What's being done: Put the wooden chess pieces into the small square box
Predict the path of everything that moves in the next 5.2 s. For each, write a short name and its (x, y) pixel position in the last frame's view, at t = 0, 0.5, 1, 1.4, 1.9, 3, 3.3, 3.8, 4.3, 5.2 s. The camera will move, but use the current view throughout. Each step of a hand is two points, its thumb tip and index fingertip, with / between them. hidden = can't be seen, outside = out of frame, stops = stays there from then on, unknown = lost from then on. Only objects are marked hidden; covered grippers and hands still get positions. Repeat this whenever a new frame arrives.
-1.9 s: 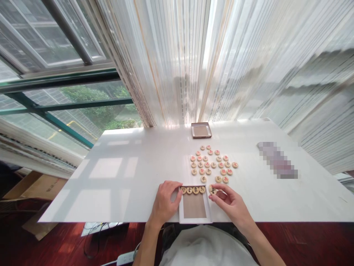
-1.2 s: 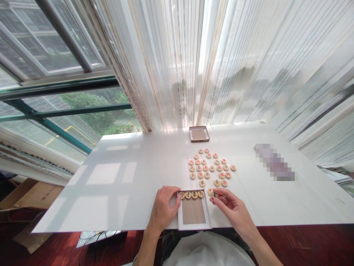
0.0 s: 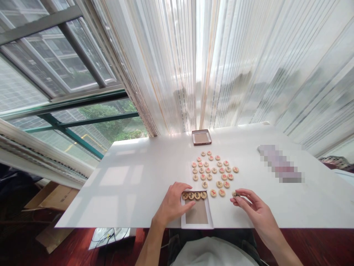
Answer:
round wooden chess piece with black character: (235, 194) (236, 192) (238, 194) (236, 193) (231, 190) (222, 191) (199, 202) (189, 199) (184, 206) (185, 203)
left hand: (192, 202)/(192, 189) (197, 200)/(198, 190) (204, 198)/(206, 192) (196, 197)/(196, 188) (195, 201)/(195, 190) (186, 200)/(186, 191) (182, 197)/(185, 192) stops
right hand: (236, 197)/(236, 192) (237, 193)/(237, 189) (238, 193)/(239, 192) (236, 194)/(237, 189) (233, 193)/(232, 187) (225, 194)/(226, 191) (200, 198)/(202, 199) (191, 200)/(191, 199) (186, 202)/(185, 206) (188, 206)/(188, 209)

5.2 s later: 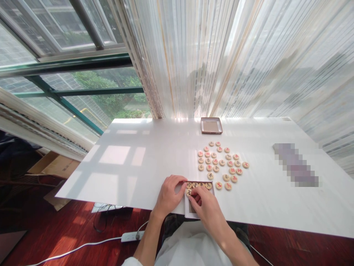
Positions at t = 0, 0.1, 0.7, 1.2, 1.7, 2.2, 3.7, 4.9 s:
left hand: (185, 183)/(188, 182) (185, 183)/(188, 182) (188, 189)/(190, 181) (188, 186)/(190, 181) (189, 197)/(194, 183) (189, 195)/(195, 186) (197, 175)/(202, 173) (216, 150)/(218, 151)
right hand: (191, 195)/(191, 198) (191, 195)/(192, 198) (220, 199)/(217, 199) (227, 201)/(224, 201) (222, 205)/(218, 202) (222, 203)/(218, 205) (239, 199)/(233, 202) (256, 185)/(250, 189)

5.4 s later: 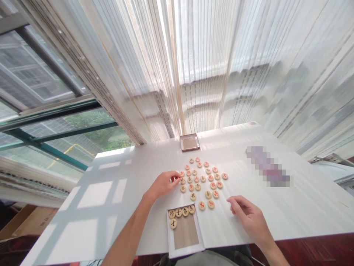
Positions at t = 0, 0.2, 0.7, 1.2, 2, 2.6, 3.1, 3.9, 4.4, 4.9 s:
round wooden chess piece with black character: (198, 187) (198, 187) (198, 187) (198, 187) (198, 187) (200, 186) (204, 198) (215, 212) (188, 221) (184, 218)
left hand: (180, 179)/(182, 180) (180, 179)/(181, 181) (182, 179)/(181, 180) (182, 180)/(184, 180) (198, 187)/(199, 186) (201, 188)/(202, 187) (206, 206)/(207, 200) (172, 220)/(173, 207) (171, 217)/(174, 210) (174, 213)/(175, 207)
right hand: (230, 200)/(229, 203) (231, 200)/(229, 202) (230, 200)/(228, 201) (230, 199)/(227, 202) (231, 201)/(227, 202) (231, 200)/(228, 204) (213, 204)/(211, 199) (211, 217)/(212, 212) (187, 225)/(185, 222) (185, 221)/(180, 220)

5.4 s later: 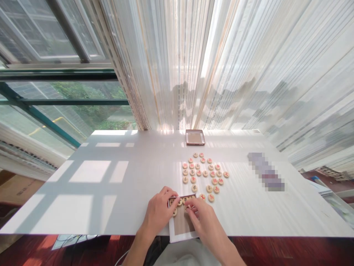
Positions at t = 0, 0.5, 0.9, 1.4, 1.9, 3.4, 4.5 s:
round wooden chess piece with black character: (188, 205) (184, 206) (202, 199) (202, 195) (188, 204) (180, 208) (180, 209)
right hand: (190, 208)/(185, 207) (186, 206)/(182, 208) (201, 201)/(199, 195) (203, 199)/(200, 188) (187, 208)/(184, 201) (183, 210)/(177, 209) (213, 206)/(208, 201)

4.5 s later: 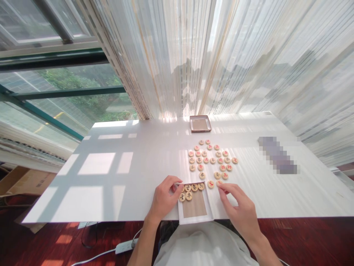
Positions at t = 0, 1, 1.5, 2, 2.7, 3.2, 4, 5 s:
left hand: (180, 185)/(182, 184) (185, 200)/(189, 185) (187, 200)/(191, 185) (188, 184)/(190, 175) (194, 158)/(197, 157) (198, 159)/(201, 160) (195, 156)/(195, 158) (195, 159)/(197, 160)
right hand: (223, 192)/(218, 188) (243, 180)/(240, 178) stops

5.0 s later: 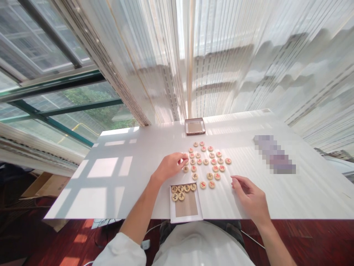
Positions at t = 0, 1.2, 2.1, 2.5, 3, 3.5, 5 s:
round wooden chess piece with black character: (185, 162) (184, 161) (179, 161) (178, 161) (200, 183) (212, 185) (224, 182)
left hand: (187, 161)/(189, 161) (186, 162)/(184, 162) (178, 164)/(179, 161) (180, 165)/(181, 160) (201, 188)/(203, 180) (184, 183)/(186, 178) (178, 182)/(180, 183)
right hand: (234, 181)/(232, 179) (234, 181)/(232, 179) (233, 181)/(232, 179) (233, 181)/(232, 179) (213, 188)/(211, 183) (216, 185)/(213, 182) (225, 186)/(223, 179)

